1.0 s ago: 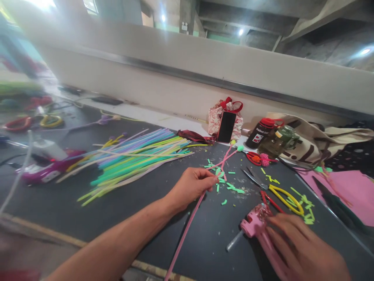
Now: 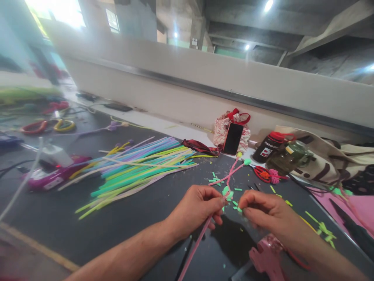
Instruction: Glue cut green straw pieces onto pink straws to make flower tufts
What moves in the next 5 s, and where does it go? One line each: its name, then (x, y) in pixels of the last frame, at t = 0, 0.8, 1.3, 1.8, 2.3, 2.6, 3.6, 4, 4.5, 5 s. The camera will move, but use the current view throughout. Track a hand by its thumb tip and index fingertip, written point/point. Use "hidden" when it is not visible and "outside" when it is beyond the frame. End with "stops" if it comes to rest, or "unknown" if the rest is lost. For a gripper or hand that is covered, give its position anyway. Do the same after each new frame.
pink stem with green tuft: (206, 227) (204, 221) (194, 229) (188, 236) (185, 238) (186, 236) (187, 234) (187, 234) (175, 243) (171, 248)
short green straw piece: (240, 210) (225, 198) (229, 207) (228, 204) (230, 203) (229, 202) hidden hidden hidden hidden
left hand: (230, 201)/(225, 207) (227, 196)/(220, 202) (228, 204)/(221, 208) (227, 209)/(222, 212) (229, 209)/(221, 214) (227, 208)/(221, 213) (227, 207)/(221, 211) (226, 206)/(218, 211) (223, 202)/(220, 212) (221, 203)/(222, 211)
right hand: (243, 212)/(243, 217) (225, 198)/(226, 201) (238, 204)/(238, 212) (236, 203)/(235, 209) (237, 203)/(236, 209) (236, 201)/(234, 206) (233, 195)/(233, 202) (233, 196)/(231, 201) (233, 197)/(230, 202) (234, 200)/(230, 204)

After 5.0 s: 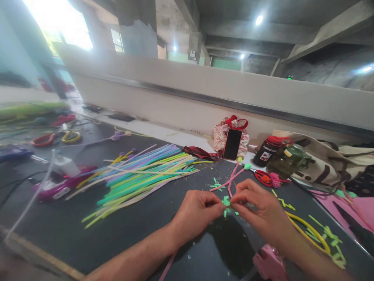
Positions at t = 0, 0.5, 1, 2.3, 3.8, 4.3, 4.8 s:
pink stem with green tuft: (175, 254) (175, 253) (172, 256) (172, 256) (187, 240) (189, 236) (192, 233)
left hand: (222, 207)/(224, 216) (221, 212)/(224, 221) (219, 207)/(224, 214) (221, 206)/(227, 211) (224, 204)/(223, 205) (223, 205)/(221, 207) (221, 203)/(219, 206)
right hand: (235, 204)/(231, 209) (239, 213)/(226, 205) (237, 214)/(227, 209) (238, 204)/(239, 212) (237, 195)/(228, 203) (234, 195)/(227, 204) (232, 214)/(222, 196)

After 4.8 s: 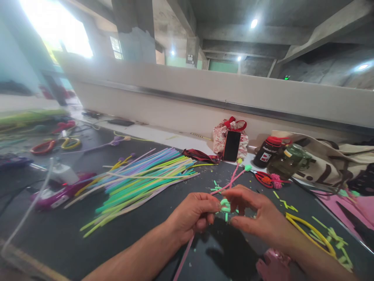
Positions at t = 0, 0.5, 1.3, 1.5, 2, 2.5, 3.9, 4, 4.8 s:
pink stem with green tuft: (192, 240) (191, 243) (192, 243) (192, 244) (193, 239) (171, 267) (193, 238) (193, 239) (194, 242)
left hand: (221, 208)/(219, 210) (222, 212)/(219, 213) (225, 209)/(222, 211) (226, 211)/(223, 211) (224, 209)/(222, 204) (223, 212)/(222, 212) (221, 209)/(217, 209) (222, 212)/(218, 212) (220, 219)/(219, 216)
right hand: (232, 219)/(222, 200) (228, 220)/(220, 210) (231, 211)/(227, 213) (231, 211)/(228, 213) (231, 212)/(227, 213) (230, 213)/(226, 211) (228, 222)/(221, 193) (225, 222)/(219, 199) (225, 217)/(220, 214)

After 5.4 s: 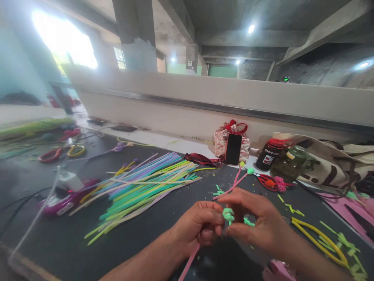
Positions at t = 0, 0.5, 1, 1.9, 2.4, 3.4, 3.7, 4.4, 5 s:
pink stem with green tuft: (197, 249) (196, 251) (197, 249) (196, 250) (177, 267) (202, 233) (204, 230) (203, 236) (189, 257)
left hand: (223, 223)/(221, 221) (222, 224)/(221, 221) (223, 224)/(221, 222) (226, 223)/(222, 224) (228, 227)/(226, 219) (222, 205)/(221, 210) (216, 197)/(218, 202) (226, 211)/(223, 219) (228, 214)/(226, 223)
right hand: (226, 229)/(218, 209) (228, 219)/(223, 218) (232, 222)/(228, 224) (232, 221)/(230, 222) (233, 219)/(231, 220) (242, 202)/(245, 208) (231, 204)/(235, 214) (228, 190)/(223, 190) (232, 209)/(225, 200)

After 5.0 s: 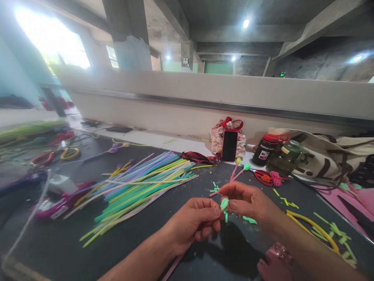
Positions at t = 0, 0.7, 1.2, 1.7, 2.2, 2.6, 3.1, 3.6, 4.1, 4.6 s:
pink stem with green tuft: (183, 254) (168, 270) (202, 229) (198, 228) (209, 237) (217, 244) (200, 240) (182, 259) (192, 252) (198, 240)
left hand: (222, 210)/(220, 219) (222, 211)/(221, 219) (212, 200)/(215, 206) (211, 191)/(216, 198) (218, 200)/(218, 202) (215, 201)/(207, 210) (220, 216)/(216, 220) (227, 225)/(224, 230) (229, 227)/(225, 234) (220, 217)/(221, 227)
right hand: (226, 204)/(220, 196) (226, 199)/(220, 198) (224, 200)/(223, 206) (201, 208)/(202, 221) (207, 213)/(211, 228) (201, 219)/(208, 232) (229, 214)/(220, 197) (231, 225)/(220, 210) (227, 221)/(220, 215) (229, 225)/(219, 199)

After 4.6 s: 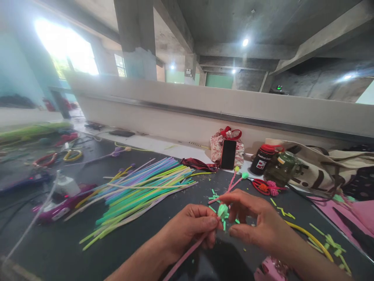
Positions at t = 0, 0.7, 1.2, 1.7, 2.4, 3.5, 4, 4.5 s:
pink stem with green tuft: (198, 243) (197, 239) (196, 242) (199, 242) (199, 243) (181, 265) (178, 268) (194, 239)
left hand: (219, 221)/(220, 231) (214, 213)/(216, 226) (216, 219)/(219, 233) (217, 216)/(219, 232) (219, 220)/(221, 237) (223, 225)/(222, 230) (224, 224)/(222, 234) (217, 213)/(215, 219)
right hand: (227, 230)/(218, 204) (230, 199)/(220, 196) (224, 203)/(214, 205) (224, 202)/(216, 206) (224, 228)/(220, 216) (231, 226)/(220, 204) (227, 223)/(223, 218) (236, 210)/(227, 193)

